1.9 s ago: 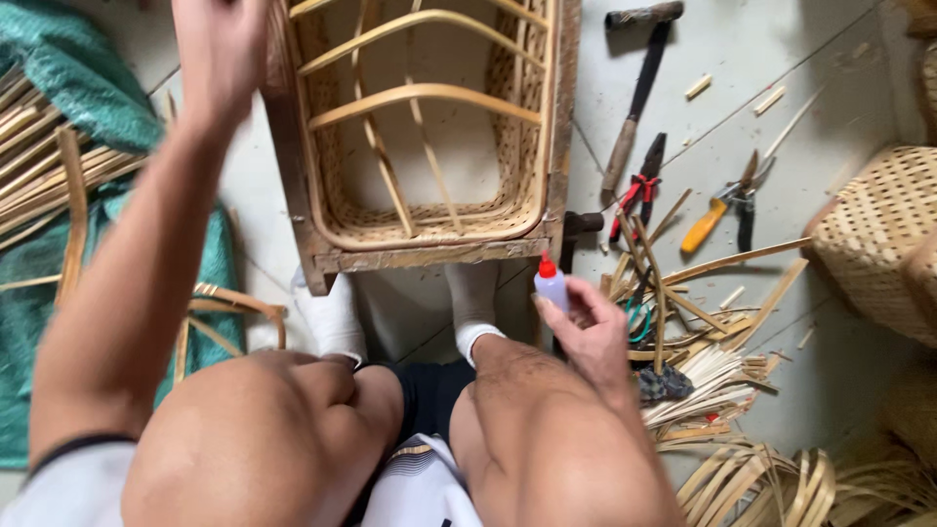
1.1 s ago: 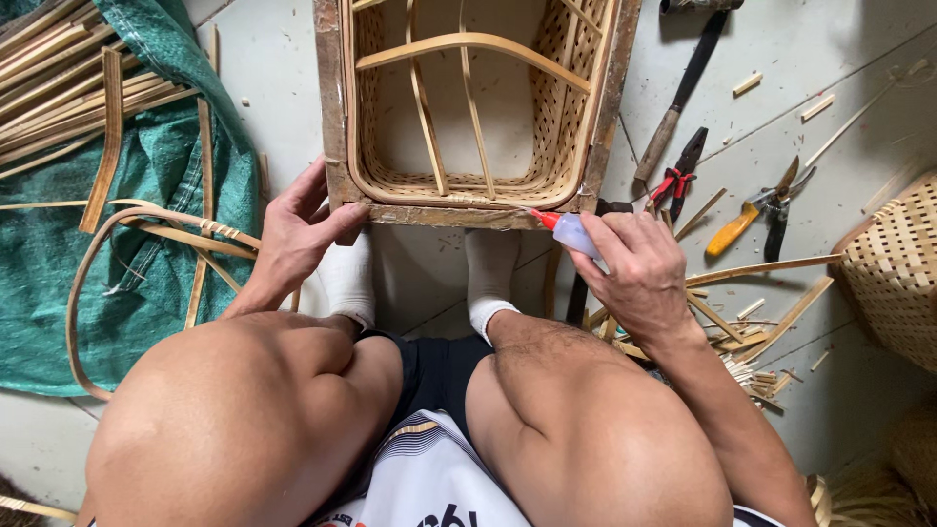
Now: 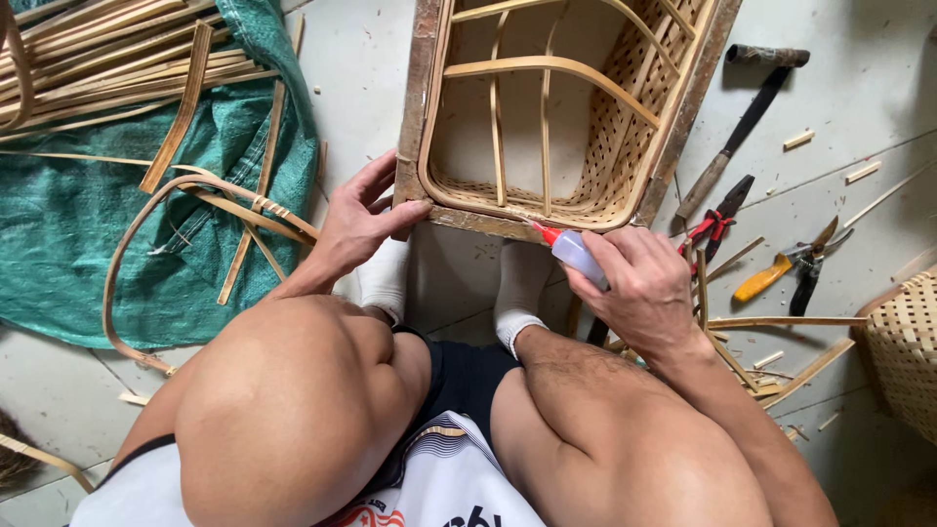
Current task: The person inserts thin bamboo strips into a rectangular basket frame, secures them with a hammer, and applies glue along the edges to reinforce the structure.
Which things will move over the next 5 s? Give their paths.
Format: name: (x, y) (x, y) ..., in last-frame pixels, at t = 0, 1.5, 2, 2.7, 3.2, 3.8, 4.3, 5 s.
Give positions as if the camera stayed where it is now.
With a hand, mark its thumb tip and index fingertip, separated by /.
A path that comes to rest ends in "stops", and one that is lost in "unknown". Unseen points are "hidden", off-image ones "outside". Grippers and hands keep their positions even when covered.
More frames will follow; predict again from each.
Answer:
glue bottle with red nozzle: (575, 255) (512, 211) (440, 106) (450, 36) (451, 8) outside outside outside
woven bamboo basket in wooden frame: (553, 91) (560, 52) (580, 57) (574, 47) (575, 43) (571, 39) stops
left hand: (421, 208)/(407, 146) (410, 209)/(396, 149) (408, 205)/(398, 149) stops
right hand: (575, 267)/(588, 234) (513, 230)/(520, 195) (465, 87)/(431, 74) (471, 9)/outside outside outside outside outside

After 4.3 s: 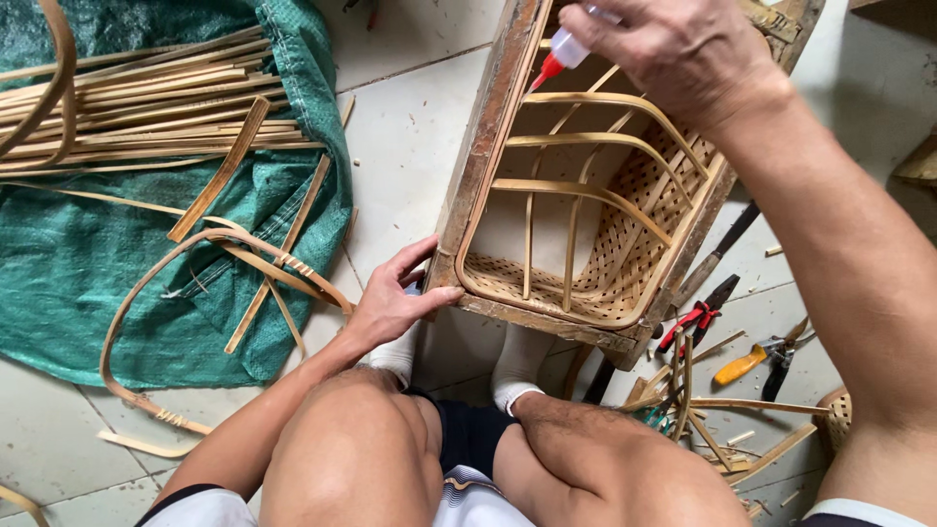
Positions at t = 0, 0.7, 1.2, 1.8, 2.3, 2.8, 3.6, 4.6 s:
glue bottle with red nozzle: (570, 47) (578, 15) outside outside outside (679, 9) (709, 43) (811, 87)
woven bamboo basket in wooden frame: (608, 158) (604, 159) (603, 160) (602, 161) (600, 157) (596, 160) stops
right hand: (601, 19)/(568, 12) outside unknown

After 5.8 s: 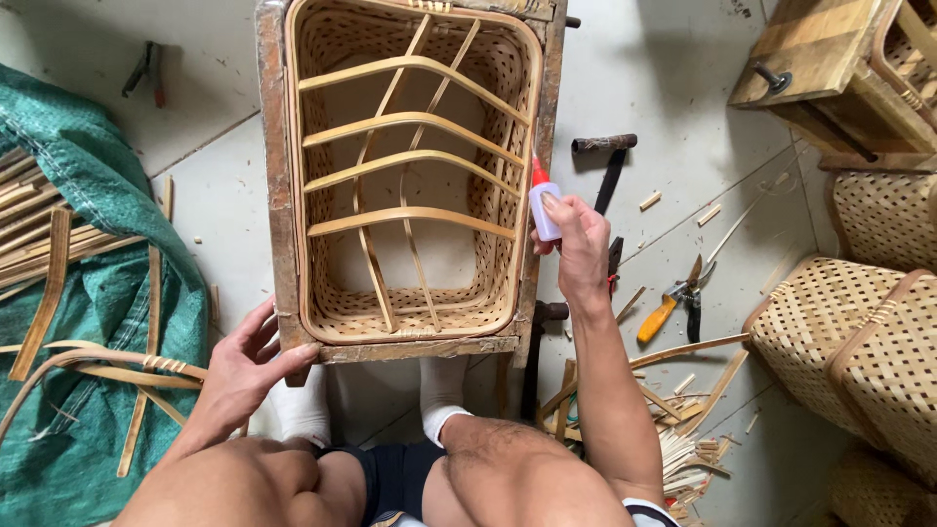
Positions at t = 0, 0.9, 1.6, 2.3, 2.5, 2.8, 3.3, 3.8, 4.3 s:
glue bottle with red nozzle: (545, 206) (533, 276) (531, 328) (529, 351) (530, 371) (535, 367) (530, 362) (528, 366) (512, 369)
woven bamboo basket in wooden frame: (413, 173) (413, 182) (413, 189) (415, 208) (418, 210) (421, 223) stops
left hand: (307, 352)/(284, 291) (306, 357)/(287, 296) (312, 358)/(292, 299) (316, 359)/(295, 296) (320, 359)/(298, 295) (330, 355)/(306, 293) stops
right hand: (554, 202)/(545, 216) (539, 270)/(532, 282) (535, 324)/(530, 333) (531, 347)/(529, 355) (528, 369)/(528, 367) (534, 383)/(546, 351) (535, 376)/(539, 346) (528, 381)/(534, 350) (516, 381)/(518, 354)

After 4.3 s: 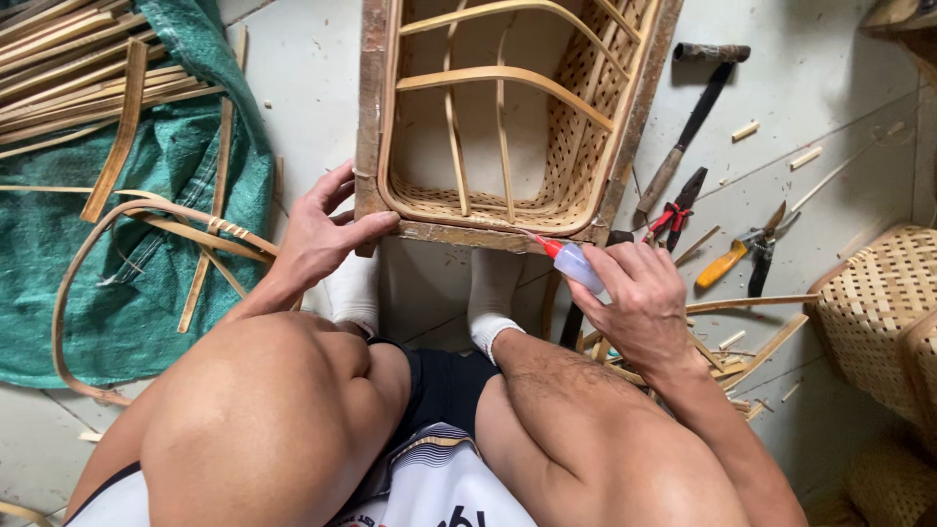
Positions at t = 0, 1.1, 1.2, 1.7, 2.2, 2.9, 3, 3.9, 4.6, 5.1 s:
glue bottle with red nozzle: (577, 265) (518, 255) (506, 254) (475, 246) (451, 149) (385, 110) (387, 82) (391, 9) outside hidden
woven bamboo basket in wooden frame: (509, 94) (517, 82) (523, 78) (525, 69) (537, 72) (541, 59) (540, 59) (536, 59) stops
left hand: (389, 218)/(370, 153) (386, 216)/(363, 151) (386, 216)/(363, 153) (378, 218)/(358, 153) (366, 203)/(360, 161) (363, 203)/(356, 160) (363, 202)/(355, 160) (363, 204)/(359, 161) (368, 205)/(365, 164) (371, 206)/(366, 164)
right hand: (577, 279)/(588, 248) (516, 271)/(525, 239) (504, 269)/(515, 239) (475, 260)/(486, 230) (469, 161)/(453, 123) (405, 82)/(378, 68) (401, 41)/(378, 32) outside outside unknown

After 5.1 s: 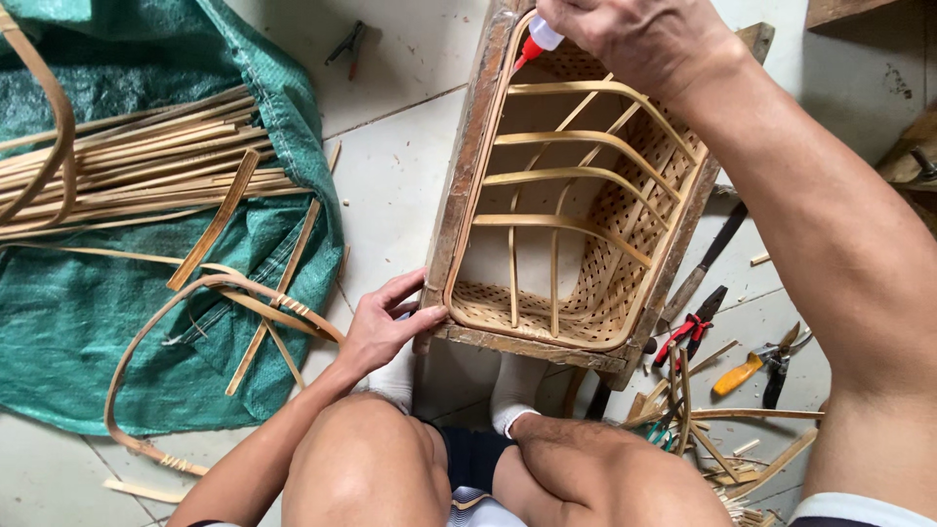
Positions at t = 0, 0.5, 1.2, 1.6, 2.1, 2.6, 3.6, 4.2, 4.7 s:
glue bottle with red nozzle: hidden hidden (666, 58) (701, 80) (703, 237) (767, 167) hidden (793, 156) (793, 156)
woven bamboo basket in wooden frame: (578, 184) (566, 184) (556, 192) (546, 194) (531, 183) (571, 196) (657, 162) (581, 147) (578, 154)
left hand: (437, 312)/(432, 271) (435, 309)/(429, 266) (431, 307)/(425, 264) (425, 308)/(417, 265) (416, 306)/(408, 267) (421, 103)/(441, 122) outside (450, 365)/(447, 311) (417, 305)/(409, 246)

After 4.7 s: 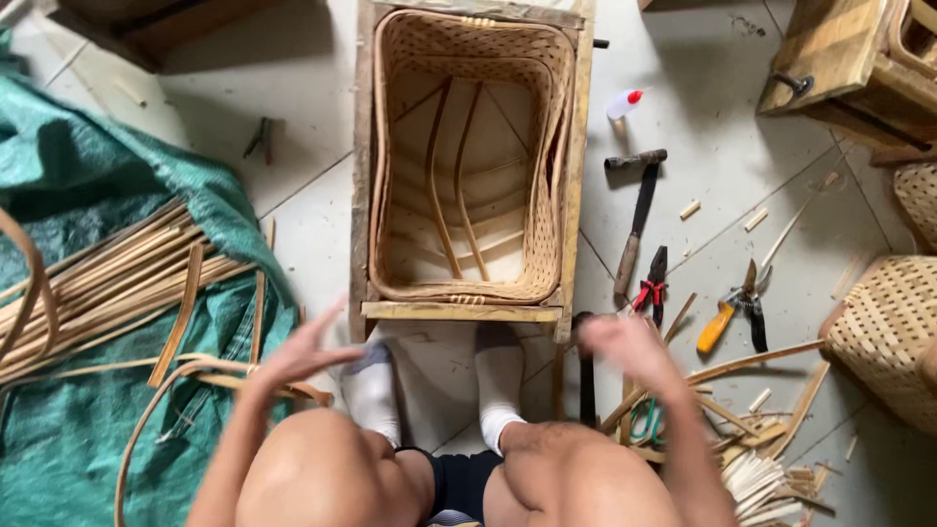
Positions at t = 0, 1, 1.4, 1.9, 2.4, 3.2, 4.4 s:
glue bottle with red nozzle: (622, 104) (574, 163) (457, 170) hidden hidden (493, 134) (685, 136)
woven bamboo basket in wooden frame: (471, 164) (459, 141) (442, 126) (449, 116) (448, 129) (441, 140) (434, 179)
left hand: (359, 339)/(344, 287) (338, 132)/(365, 46) (366, 123)/(386, 43) (385, 123)/(384, 45) (386, 126)/(394, 43) (380, 131)/(385, 46) (323, 151)/(319, 86)
right hand: (593, 328)/(598, 339) (578, 182)/(571, 141) (472, 178)/(454, 155) (448, 178)/(438, 170) (447, 177)/(437, 170) (505, 135)/(502, 130) (688, 141)/(690, 139)

